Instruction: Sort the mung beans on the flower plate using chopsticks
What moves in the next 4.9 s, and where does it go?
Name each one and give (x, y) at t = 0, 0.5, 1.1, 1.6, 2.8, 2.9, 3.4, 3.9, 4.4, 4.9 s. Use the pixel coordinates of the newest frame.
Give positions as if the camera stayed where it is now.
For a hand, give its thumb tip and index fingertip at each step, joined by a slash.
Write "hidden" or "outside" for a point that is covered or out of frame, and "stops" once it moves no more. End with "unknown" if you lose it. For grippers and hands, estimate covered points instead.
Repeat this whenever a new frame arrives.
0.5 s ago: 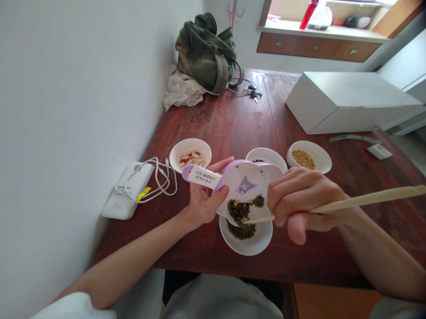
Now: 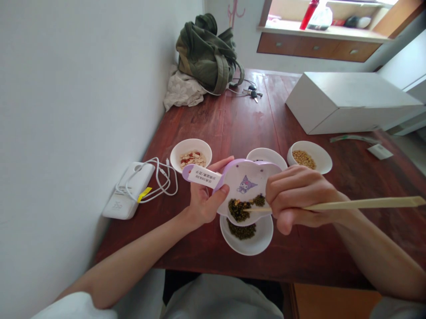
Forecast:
pair of wooden chopsticks: (324, 206) (327, 207) (327, 207) (322, 211) (324, 208) (324, 208) (327, 206) (349, 198) (353, 199) (345, 210)
right hand: (280, 240)/(284, 224) (289, 247)/(289, 230) (282, 243)/(282, 228) (278, 246)/(284, 230) (279, 241)/(283, 225) (280, 241)/(285, 225) (285, 242)/(287, 226) (308, 221)/(307, 212) (278, 204)/(297, 209) (283, 223)/(293, 217)

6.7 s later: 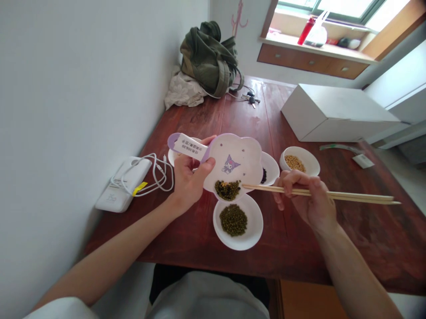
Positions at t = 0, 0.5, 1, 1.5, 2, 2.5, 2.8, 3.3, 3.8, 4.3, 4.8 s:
pair of wooden chopsticks: (317, 194) (314, 193) (303, 195) (295, 202) (294, 214) (294, 212) (297, 214) (288, 226) (306, 210) (303, 204) (339, 195)
left hand: (217, 157)/(219, 142) (212, 160)/(211, 140) (213, 161)/(215, 146) (208, 170)/(206, 148) (211, 175)/(210, 151) (211, 175)/(211, 152) (212, 175)/(213, 154) (214, 175)/(212, 143) (211, 174)/(212, 153) (211, 171)/(213, 156) (207, 169)/(209, 152)
right hand: (322, 176)/(289, 198) (303, 176)/(291, 197) (302, 178)/(279, 196) (286, 189)/(271, 205) (283, 201)/(269, 212) (289, 199)/(268, 210) (287, 200)/(269, 212) (269, 213)/(267, 221) (293, 191)/(277, 208) (293, 186)/(277, 204) (352, 175)/(316, 195)

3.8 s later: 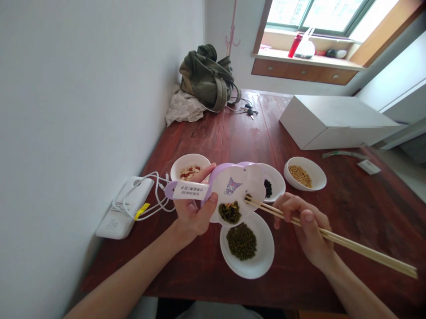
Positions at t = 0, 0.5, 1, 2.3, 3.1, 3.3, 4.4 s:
pair of wooden chopsticks: (322, 233) (318, 226) (356, 215) (329, 243) (320, 244) (328, 249) (316, 267)
left hand: (217, 196)/(217, 174) (216, 193)/(218, 176) (213, 190)/(213, 171) (218, 196)/(216, 170) (217, 201)/(218, 179) (219, 202)/(215, 173) (221, 205)/(218, 175)
right hand: (305, 212)/(289, 229) (304, 206)/(289, 224) (367, 194)/(330, 214) (306, 227)/(284, 226) (293, 238)/(278, 230) (298, 236)/(284, 231) (284, 253)/(270, 244)

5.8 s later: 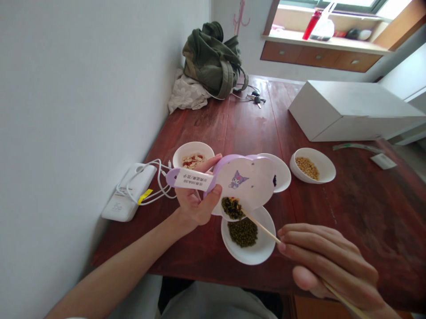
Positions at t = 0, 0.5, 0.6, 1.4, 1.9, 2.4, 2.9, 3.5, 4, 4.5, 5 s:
pair of wooden chopsticks: (310, 269) (314, 272) (314, 273) (322, 238) (322, 232) (317, 231) (311, 229) (305, 226) (308, 232) (323, 241) (322, 248)
left hand: (220, 190)/(216, 159) (221, 191)/(216, 159) (220, 190)/(216, 159) (218, 183)/(217, 159) (218, 184)/(218, 162) (219, 183)/(218, 160) (218, 183)/(221, 167) (217, 182)/(219, 165) (217, 182)/(218, 164) (217, 184)/(216, 160) (218, 185)/(217, 158)

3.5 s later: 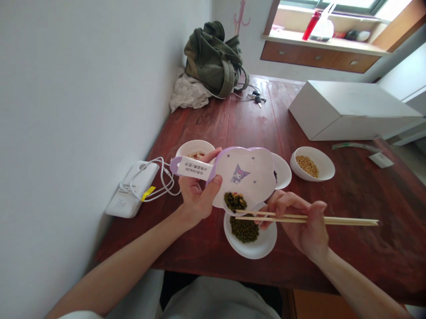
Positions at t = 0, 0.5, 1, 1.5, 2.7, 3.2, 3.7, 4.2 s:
purple and white flower-shaped plate: (242, 178) (241, 177) (240, 177) (241, 178) (244, 180) (242, 177) (244, 175) (250, 178)
pair of wooden chopsticks: (306, 219) (308, 225) (323, 233) (321, 240) (315, 213) (357, 191) (333, 231) (331, 231)
left hand: (221, 177)/(222, 162) (220, 178)/(221, 161) (221, 180)/(219, 156) (221, 181)/(220, 155) (225, 182)/(222, 154) (222, 177)/(222, 156) (222, 178)/(222, 159) (229, 179)/(228, 158)
right hand: (328, 203)/(278, 221) (333, 215)/(278, 224) (349, 232)/(284, 227) (329, 238)/(276, 230) (312, 198)/(279, 215) (386, 170)/(330, 179) (368, 229)/(294, 226) (334, 222)/(287, 224)

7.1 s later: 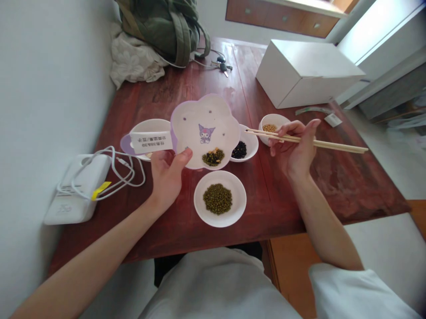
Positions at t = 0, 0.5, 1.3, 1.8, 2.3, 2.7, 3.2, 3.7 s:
purple and white flower-shaped plate: (206, 132) (208, 134) (213, 139) (214, 140) (214, 139) (214, 140) (211, 138) (207, 135)
pair of wooden chopsticks: (304, 141) (302, 145) (282, 165) (280, 163) (280, 163) (280, 161) (300, 149) (303, 154)
left hand: (191, 149)/(189, 136) (193, 150)/(196, 147) (198, 153)/(198, 153) (202, 153)/(198, 144) (202, 154)/(195, 135) (203, 153)/(197, 135) (198, 151)/(193, 135) (197, 149)/(197, 146)
right hand: (318, 115)/(281, 136) (323, 120)/(282, 141) (295, 148)/(254, 171) (278, 147)/(249, 171) (276, 145)/(247, 170) (278, 142)/(249, 168) (317, 124)/(277, 151) (319, 129)/(277, 155)

